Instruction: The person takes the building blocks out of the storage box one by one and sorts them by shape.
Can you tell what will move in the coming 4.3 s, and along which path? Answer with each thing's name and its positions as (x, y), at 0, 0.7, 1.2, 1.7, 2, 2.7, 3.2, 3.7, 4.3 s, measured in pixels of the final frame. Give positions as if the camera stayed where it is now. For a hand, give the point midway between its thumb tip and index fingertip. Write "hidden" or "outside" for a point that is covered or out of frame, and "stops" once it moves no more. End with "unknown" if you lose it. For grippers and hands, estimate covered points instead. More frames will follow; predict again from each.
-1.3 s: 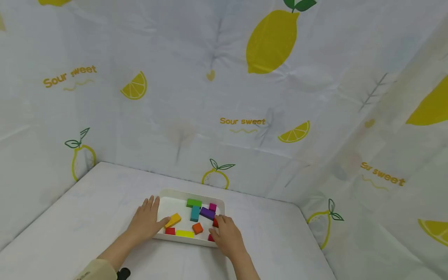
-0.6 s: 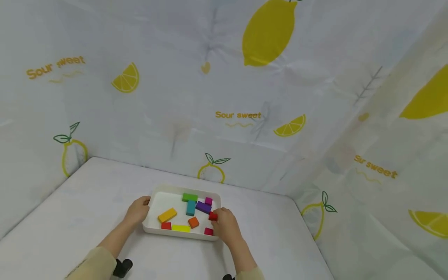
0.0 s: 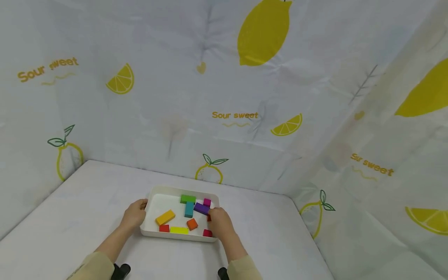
dark red square block: (209, 218) (201, 220) (202, 220) (202, 220) (210, 225) (207, 253) stops
right hand: (214, 221) (203, 220) (204, 222) (206, 221) (212, 227) (209, 257) (210, 260) (213, 238) (203, 218)

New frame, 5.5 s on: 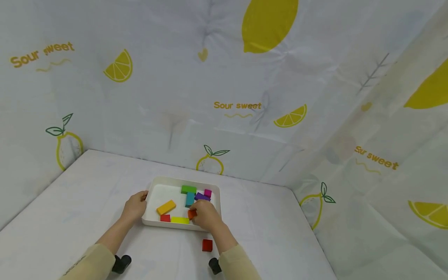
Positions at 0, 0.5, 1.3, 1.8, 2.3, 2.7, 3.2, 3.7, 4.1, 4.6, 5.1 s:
orange square block: (193, 214) (193, 214) (194, 214) (197, 213) (194, 241) stops
right hand: (195, 217) (197, 217) (197, 217) (199, 218) (197, 243) (197, 245) (197, 246) (196, 248) (197, 240) (208, 215) (212, 219)

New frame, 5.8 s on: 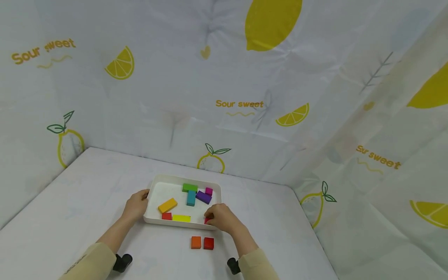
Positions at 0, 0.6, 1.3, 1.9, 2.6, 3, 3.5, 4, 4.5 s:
crimson pink square block: (208, 220) (203, 217) (203, 215) (203, 215) (199, 212) (190, 225) (182, 239) stops
right hand: (209, 221) (205, 216) (205, 217) (204, 216) (201, 215) (192, 227) (183, 242) stops

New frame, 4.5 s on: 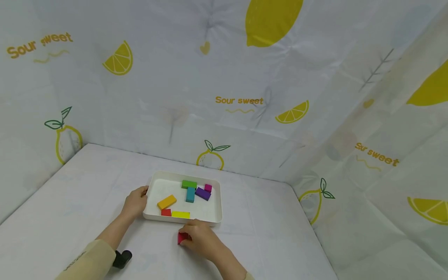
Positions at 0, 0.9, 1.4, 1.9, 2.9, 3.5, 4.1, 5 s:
right hand: (183, 240) (183, 240) (183, 240) (186, 226) (177, 211) (171, 213) stops

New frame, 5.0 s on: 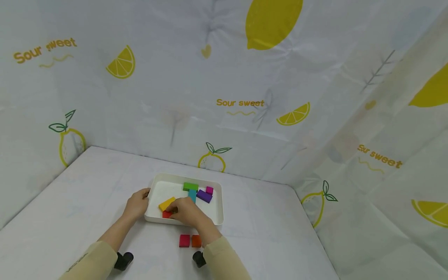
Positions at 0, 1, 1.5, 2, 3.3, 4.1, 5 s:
bright red square block: (167, 214) (171, 213) (171, 212) (173, 211) (169, 235) (170, 240) (170, 240)
right hand: (171, 217) (175, 214) (173, 214) (174, 213) (170, 239) (170, 243) (180, 220)

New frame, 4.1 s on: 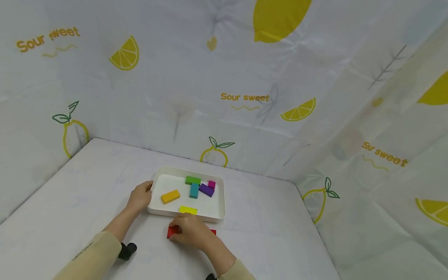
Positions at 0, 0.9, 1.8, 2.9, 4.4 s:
magenta square block: (211, 184) (211, 184) hidden hidden (205, 195)
purple rectangular block: (206, 190) (206, 190) (204, 188) (198, 197) (198, 195)
right hand: (173, 235) (183, 213) (209, 189) (204, 197) (208, 195)

